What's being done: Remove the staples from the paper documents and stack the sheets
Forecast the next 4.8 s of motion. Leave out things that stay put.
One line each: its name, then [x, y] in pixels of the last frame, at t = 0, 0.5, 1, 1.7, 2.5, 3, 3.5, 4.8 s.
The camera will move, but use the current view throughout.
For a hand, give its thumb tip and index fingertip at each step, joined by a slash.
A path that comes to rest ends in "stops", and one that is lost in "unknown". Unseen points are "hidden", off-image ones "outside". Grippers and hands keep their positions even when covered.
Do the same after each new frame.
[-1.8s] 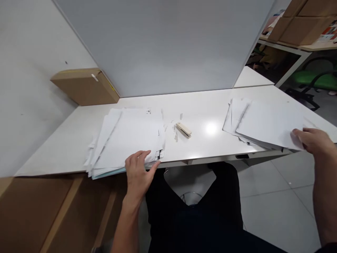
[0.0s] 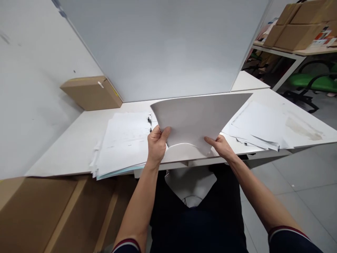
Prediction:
blank white paper set: [193, 123] [198, 131] [203, 128] [227, 160] [222, 158] [264, 120] [256, 120] [259, 123]
paper set with faint text and black marks: [124, 141] [124, 141] [124, 141] [124, 141] [124, 141] [124, 141] [124, 141] [173, 151]
left hand: [169, 128]/[171, 125] [168, 142]/[155, 130] [169, 139]/[169, 138] [180, 140]/[188, 132] [179, 141]/[187, 133] [180, 141]/[187, 132] [180, 141]/[187, 132] [191, 180]/[195, 179]
right hand: [205, 138]/[202, 136] [239, 124]/[234, 125] unknown

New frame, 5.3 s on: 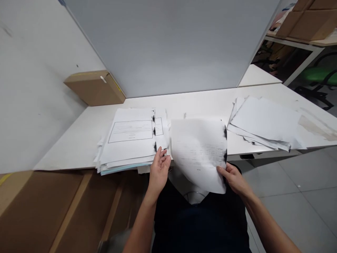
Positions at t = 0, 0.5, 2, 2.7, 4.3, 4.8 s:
paper set with faint text and black marks: [199, 153] [210, 110] [206, 135] [228, 167] hidden [261, 120]
left hand: [169, 156]/[161, 146] [179, 133]/[172, 125] [181, 142]/[182, 140] [184, 138]/[188, 130] [151, 154]/[149, 144] [151, 154]/[149, 142]
right hand: [218, 165]/[213, 163] [229, 137]/[225, 133] [240, 127]/[238, 131] [247, 164]/[250, 170] unknown

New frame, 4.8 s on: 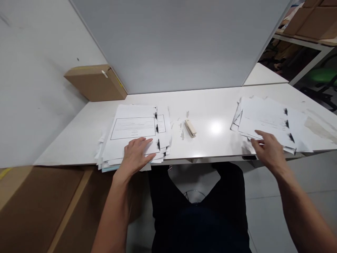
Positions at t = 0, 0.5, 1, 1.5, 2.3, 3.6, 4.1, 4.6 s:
paper set with printed box and black marks: [133, 129] [133, 130] [138, 129] [166, 143] [200, 165] [211, 110] [214, 136] [229, 160]
left hand: [153, 153]/[152, 141] [148, 147]/[148, 143] [144, 144]/[142, 148] [172, 169]/[173, 173] [184, 167]/[183, 163] [177, 126]/[170, 118] [188, 144]/[188, 143] [189, 142]/[188, 144]
right hand: [251, 139]/[253, 130] [226, 150]/[225, 143] [203, 157]/[199, 149] [186, 147]/[177, 150] [219, 172]/[216, 172] [240, 124]/[235, 120] [249, 129]/[242, 131] [249, 156]/[252, 162]

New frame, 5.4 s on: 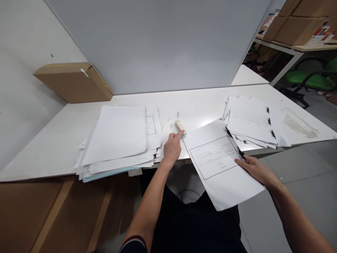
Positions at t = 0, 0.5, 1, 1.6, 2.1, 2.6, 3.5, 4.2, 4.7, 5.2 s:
paper set with printed box and black marks: [220, 162] [223, 157] [257, 113] [250, 117] stops
blank white paper set: [118, 134] [118, 134] [118, 134] [118, 132] [159, 149] [189, 154] [198, 116] [192, 108] [198, 140] [216, 151]
left hand: [178, 139]/[183, 130] [178, 140]/[182, 131] [181, 151]/[185, 143] [144, 149]/[143, 146] [179, 174]/[181, 175] [161, 172]/[158, 169] [174, 134]/[173, 127] [168, 134]/[163, 129] [172, 147]/[173, 146] [169, 138]/[169, 141]
right hand: [234, 160]/[234, 164] [241, 158]/[241, 162] [270, 119]/[274, 124] [234, 138]/[234, 131] [188, 151]/[180, 155] [206, 162]/[201, 160] [213, 129]/[210, 122] [229, 127]/[223, 124] [237, 132]/[228, 133] [244, 149]/[245, 154]

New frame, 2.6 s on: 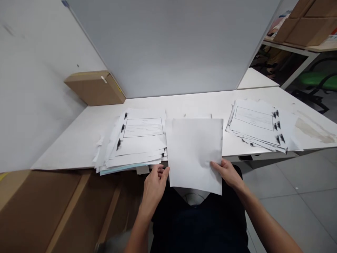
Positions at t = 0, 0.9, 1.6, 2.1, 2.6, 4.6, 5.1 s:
blank white paper set: [195, 153] [205, 117] [199, 109] [203, 140] [221, 150] hidden [249, 120]
left hand: [168, 168]/[165, 166] [181, 133]/[180, 126] [175, 132]/[171, 128] [178, 146]/[180, 145] [176, 137]/[176, 140] [162, 148]/[162, 141] [158, 145]/[159, 145]
right hand: [211, 161]/[207, 159] [218, 130]/[216, 123] [233, 127]/[228, 125] [241, 132]/[233, 133] [248, 149]/[250, 155] unknown

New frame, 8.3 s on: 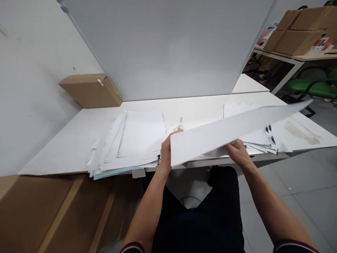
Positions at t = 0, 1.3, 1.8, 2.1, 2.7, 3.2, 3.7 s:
paper set with printed box and black marks: [226, 134] [219, 170] [237, 144] [252, 118] [248, 124] stops
blank white paper set: [142, 134] [142, 134] [142, 134] [142, 134] [143, 133] [178, 151] [210, 171]
left hand: [181, 141]/[181, 140] [178, 144]/[184, 136] [180, 144]/[184, 134] [182, 149]/[187, 141] [164, 146]/[163, 146] [197, 181]/[197, 187] [176, 172]/[178, 179]
right hand: [220, 140]/[218, 142] [236, 177]/[230, 175] [255, 157]/[254, 158] [264, 126]/[267, 127] [225, 144]/[225, 136] [198, 153]/[190, 158] [228, 174]/[227, 177]

